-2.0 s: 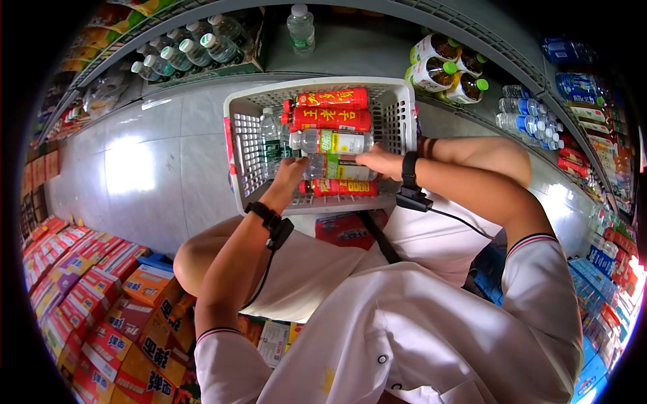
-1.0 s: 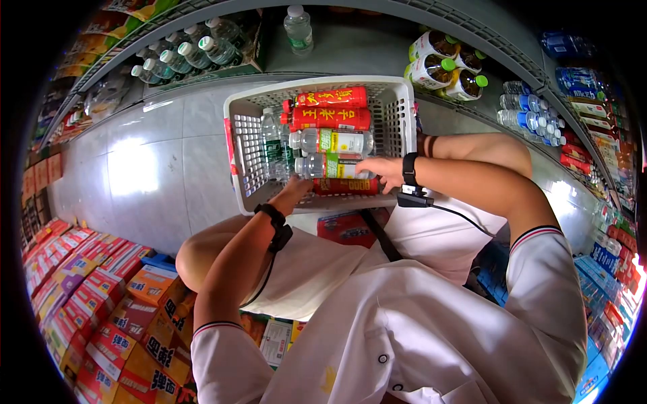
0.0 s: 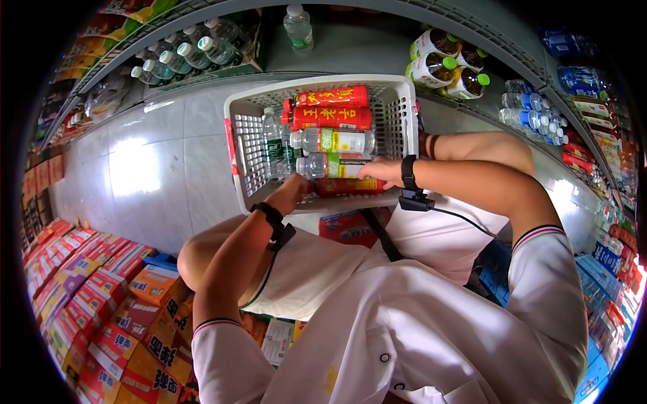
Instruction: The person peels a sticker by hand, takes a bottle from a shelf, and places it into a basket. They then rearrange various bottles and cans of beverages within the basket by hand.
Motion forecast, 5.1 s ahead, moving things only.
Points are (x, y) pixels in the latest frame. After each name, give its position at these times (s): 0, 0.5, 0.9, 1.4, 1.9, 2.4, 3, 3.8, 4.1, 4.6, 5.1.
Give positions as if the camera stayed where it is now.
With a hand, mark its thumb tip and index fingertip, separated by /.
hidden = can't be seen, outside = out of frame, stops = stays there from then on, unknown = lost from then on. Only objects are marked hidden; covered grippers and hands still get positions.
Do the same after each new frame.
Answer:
red drink bottle with yellow lettering: (346, 186) (330, 190) (336, 192) stops
left hand: (302, 187)/(300, 189) (303, 184)/(294, 168) (306, 178)/(297, 163) (307, 173)/(297, 165) (316, 181)/(303, 173) (311, 169)/(297, 157) (311, 175)/(303, 173) (313, 176)/(307, 173) (309, 161)/(295, 148) (305, 152)/(295, 136) (313, 142)/(299, 126)
right hand: (359, 178)/(364, 172) (362, 180)/(366, 176) (357, 172)/(361, 164) (356, 168)/(362, 158) (359, 165)/(369, 161) (358, 170)/(364, 158) (358, 164)/(371, 153) (360, 158)/(368, 159) (359, 144)/(368, 135) (360, 136)/(374, 123) (357, 130)/(365, 118)

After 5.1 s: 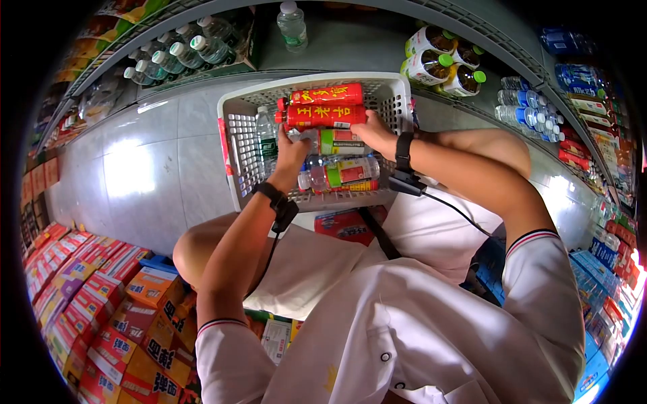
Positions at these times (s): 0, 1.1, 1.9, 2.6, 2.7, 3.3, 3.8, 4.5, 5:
clear bottle with green, white and pink label: (330, 141) (330, 141) (330, 141) (330, 141) (330, 141) (324, 148) (319, 151) stops
left hand: (308, 141)/(293, 124) (299, 125)/(288, 119) (305, 131)/(294, 126) (310, 133)/(292, 127) (311, 134)/(293, 126) (314, 142)/(299, 130) (313, 146)/(300, 137) (316, 149)/(302, 137) (316, 151)/(304, 139)
right hand: (352, 128)/(360, 116) (353, 124)/(355, 120) (362, 121)/(367, 124) (340, 115)/(354, 100) (332, 118)/(349, 100) (320, 111)/(326, 91) (315, 110)/(321, 88) stops

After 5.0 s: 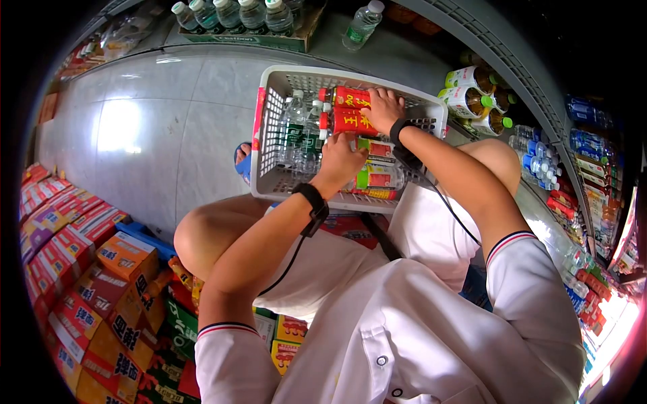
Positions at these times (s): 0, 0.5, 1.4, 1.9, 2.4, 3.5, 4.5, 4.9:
red Jiaduobao herbal tea bottle: (362, 99) (360, 100) (361, 99) (362, 103) (376, 106) (401, 130) (407, 126) (423, 114)
left hand: (363, 150)/(350, 135) (364, 151)/(351, 136) (365, 149)/(348, 136) (368, 147)/(355, 137) (366, 144)/(354, 130) (367, 150)/(361, 132) (366, 147)/(360, 139) (369, 153)/(364, 142)
right hand: (366, 109)/(371, 93) (368, 108)/(370, 94) (377, 104)/(373, 96) (382, 111)/(377, 99) (389, 120)/(397, 106) (414, 142)/(421, 123) (419, 140)/(424, 124) (437, 128)/(442, 114)

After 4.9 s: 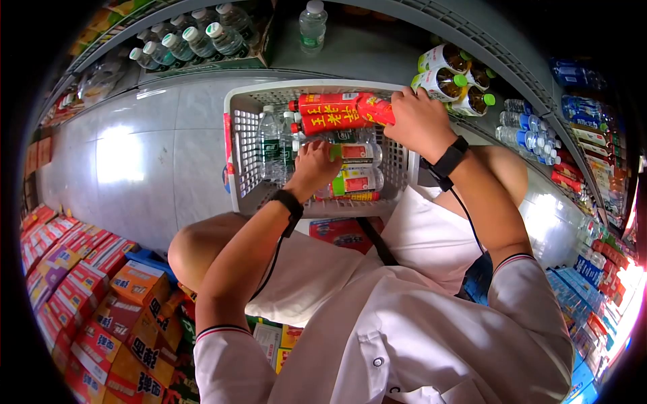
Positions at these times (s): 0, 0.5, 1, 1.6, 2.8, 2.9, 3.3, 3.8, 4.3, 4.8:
red Jiaduobao herbal tea bottle: (380, 110) (386, 111) (392, 108) (388, 110) (390, 112) (390, 112) (393, 111) (402, 122) (389, 126) (386, 128)
left hand: (337, 159)/(332, 148) (339, 162)/(334, 147) (342, 163)/(338, 148) (344, 165)/(340, 148) (341, 170)/(335, 153) (341, 170)/(335, 153) (341, 170)/(337, 152) (344, 173)/(338, 155) stops
right hand: (398, 123)/(402, 105) (405, 123)/(409, 107) (409, 120)/(413, 108) (404, 120)/(407, 113) (402, 115)/(406, 108) (402, 115)/(405, 108) (405, 116)/(411, 104) (418, 128)/(417, 124) (402, 129)/(401, 126) (402, 136)/(402, 126)

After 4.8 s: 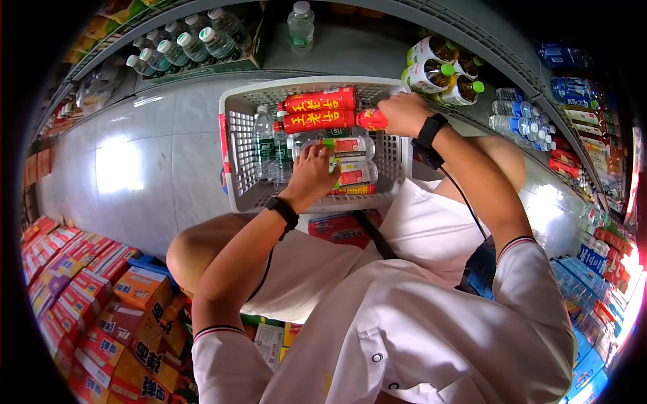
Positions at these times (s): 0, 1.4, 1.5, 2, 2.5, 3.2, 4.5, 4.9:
red Jiaduobao herbal tea bottle: (376, 119) (362, 98) (360, 97) (358, 99) (361, 98) (385, 87) (388, 82) (389, 83)
red Wanglaoji herbal tea bottle: (317, 121) (317, 121) (317, 121) (317, 121) (317, 121) (329, 116) (331, 122) (342, 114)
left hand: (337, 168)/(330, 149) (336, 172)/(330, 154) (336, 172)/(330, 154) (336, 173)/(330, 155) (326, 160)/(321, 144) (306, 125)/(292, 119) (295, 127)/(281, 120) (310, 121)/(299, 116)
right hand: (392, 125)/(392, 116) (382, 106)/(383, 100) (381, 102)/(380, 100) (375, 99)/(373, 98) (380, 99)/(379, 98) (406, 93)/(405, 92) (408, 82)/(403, 83) (411, 84)/(407, 83)

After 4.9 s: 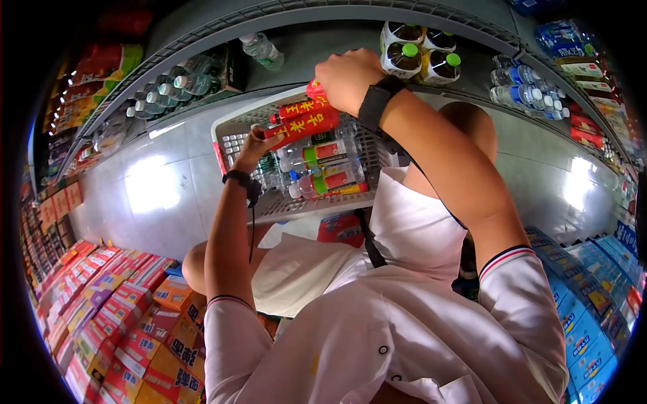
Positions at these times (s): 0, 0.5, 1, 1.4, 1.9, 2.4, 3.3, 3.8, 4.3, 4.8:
red Jiaduobao herbal tea bottle: (317, 92) (314, 90) (312, 97) (296, 108) (298, 131) (292, 132) (299, 111) stops
left hand: (283, 136)/(275, 133) (299, 138)/(288, 124) (293, 143)/(279, 129) (274, 145)/(271, 138) (263, 134)/(272, 133) (252, 129)/(262, 126) (259, 123)/(261, 120) (265, 126)/(264, 120) (271, 129)/(267, 122) (288, 159)/(283, 158)
right hand: (340, 85)/(338, 85) (336, 86)/(334, 86) (333, 92)/(331, 92) (312, 111)/(317, 99) (293, 121)/(303, 128) (294, 109)/(298, 117) (319, 101)/(334, 98) (318, 99)/(328, 97) (309, 97)/(318, 94) (322, 140)/(330, 145)

